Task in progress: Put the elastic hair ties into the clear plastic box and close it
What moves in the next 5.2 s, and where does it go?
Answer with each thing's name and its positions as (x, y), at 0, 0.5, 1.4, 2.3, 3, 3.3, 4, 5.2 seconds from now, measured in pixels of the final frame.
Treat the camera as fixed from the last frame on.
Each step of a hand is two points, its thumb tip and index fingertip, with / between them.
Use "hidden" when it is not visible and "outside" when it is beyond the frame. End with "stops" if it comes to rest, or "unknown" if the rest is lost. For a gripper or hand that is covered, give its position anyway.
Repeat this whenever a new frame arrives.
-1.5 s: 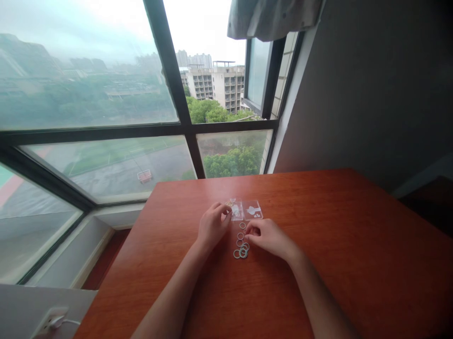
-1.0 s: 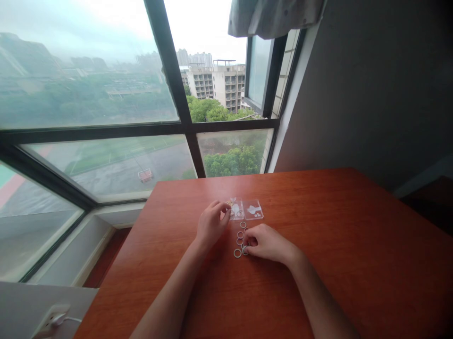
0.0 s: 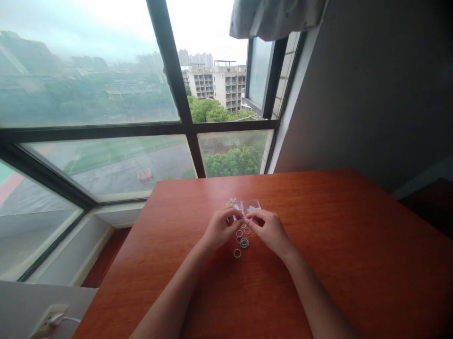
pale green hair tie: (243, 219) (235, 214) hidden hidden hidden hidden hidden hidden
pale green hair tie: (244, 243) (244, 243) (244, 244) (245, 247) (244, 217) (237, 215) (232, 210) hidden
pale green hair tie: (245, 242) (245, 242) (245, 242) (245, 242) (245, 242) (245, 242) (245, 242) (244, 219)
left hand: (243, 221)/(242, 223) (233, 213)/(234, 214) (227, 211)/(231, 211) (227, 212)/(231, 212) (243, 221)/(245, 222) (235, 215)/(237, 217) (228, 212)/(230, 212) (242, 220)/(243, 221)
right hand: (245, 220)/(246, 221) (249, 224)/(248, 226) (248, 240)/(246, 243) (248, 247)/(246, 248) (250, 218)/(250, 220) (251, 219)/(251, 221) (252, 238)/(249, 239) (250, 221)/(252, 223)

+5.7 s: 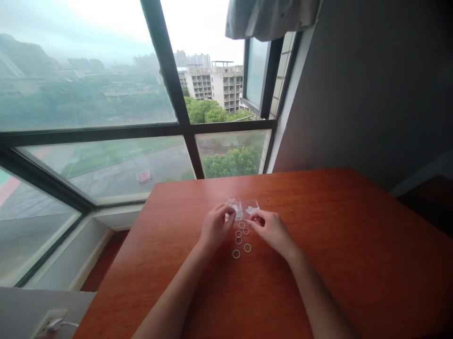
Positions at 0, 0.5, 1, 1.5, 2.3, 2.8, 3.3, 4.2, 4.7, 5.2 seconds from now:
pale green hair tie: (246, 221) (248, 233) (248, 228) (244, 222) (231, 212) hidden hidden hidden hidden hidden
pale green hair tie: (247, 248) (247, 248) (247, 248) (247, 248) (247, 248) (248, 249) (247, 222) (234, 211) hidden hidden
left hand: (234, 216)/(235, 217) (230, 215)/(233, 213) (231, 216)/(235, 215) (242, 224)/(244, 223) (231, 214)/(234, 211) (227, 213)/(230, 212) (236, 216)/(237, 217) (231, 212)/(233, 214) (231, 212)/(233, 214) (234, 215)/(236, 215)
right hand: (250, 222)/(251, 224) (251, 234)/(250, 237) (251, 229)/(251, 229) (249, 224)/(248, 227) (250, 233)/(250, 237) (253, 245)/(250, 248) (252, 221)/(250, 223) (248, 222)/(247, 224) (245, 226)/(245, 227) (247, 220)/(247, 222)

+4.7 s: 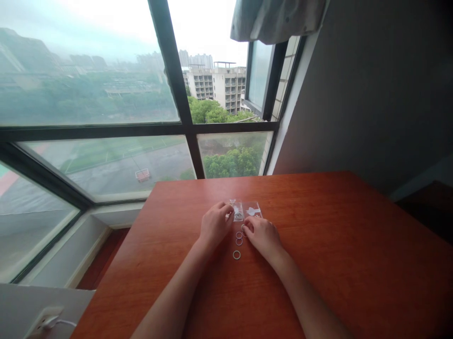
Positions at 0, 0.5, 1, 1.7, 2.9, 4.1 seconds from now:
pale green hair tie: (243, 226) (246, 220) (244, 218) (235, 210) hidden hidden
left hand: (232, 213)/(233, 214) (235, 215)/(236, 216) (241, 221)/(243, 223) (233, 212)/(234, 213) (230, 213)/(232, 213) (228, 213)/(230, 214)
right hand: (245, 227)/(245, 227) (248, 221)/(248, 223) (247, 220)/(247, 221) (248, 221)/(247, 221) (240, 249)/(238, 249) (240, 249)/(238, 250)

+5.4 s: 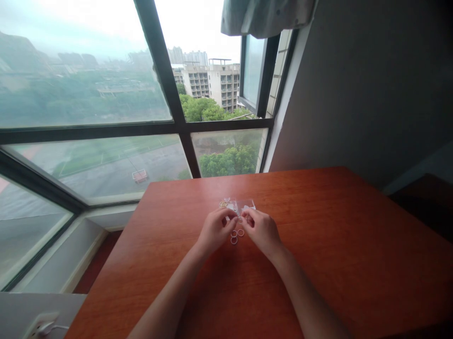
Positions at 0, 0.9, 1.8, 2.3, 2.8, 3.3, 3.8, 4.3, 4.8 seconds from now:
pale green hair tie: (239, 218) (231, 209) hidden hidden hidden hidden hidden hidden hidden
pink hair tie: (241, 233) (241, 233) (241, 233) (240, 231) (239, 220) (228, 203) (228, 200) hidden hidden
pink hair tie: (234, 234) (234, 234) (234, 234) (234, 234) (234, 234) (234, 234) (234, 234) (233, 234) (234, 222)
left hand: (235, 219)/(237, 222) (229, 210)/(229, 212) (226, 214)/(227, 215) (227, 216)/(229, 218) (236, 222)/(237, 225) (227, 206)/(228, 207) (227, 201)/(228, 202) (225, 217)/(227, 217) (231, 224)/(233, 225)
right hand: (244, 219)/(243, 219) (245, 220)/(243, 220) (243, 228)/(240, 228) (242, 229)/(242, 232) (242, 220)/(242, 220) (243, 226)/(241, 228) (239, 228)/(239, 230) (236, 232)/(236, 233) (239, 224)/(238, 225)

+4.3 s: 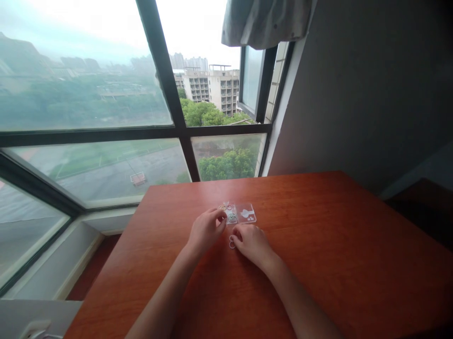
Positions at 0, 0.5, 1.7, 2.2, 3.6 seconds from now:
pink hair tie: (232, 238) (234, 226) (227, 205) hidden hidden
pink hair tie: (231, 245) (231, 245) (233, 246) (236, 223) hidden
left hand: (224, 220)/(226, 221) (230, 228)/(232, 229) (226, 205)/(227, 205) (231, 227)/(234, 228) (232, 229)/(230, 203)
right hand: (235, 236)/(235, 238) (238, 228)/(237, 229) (237, 243)/(236, 244) (239, 225)/(239, 226) (239, 222)/(238, 210)

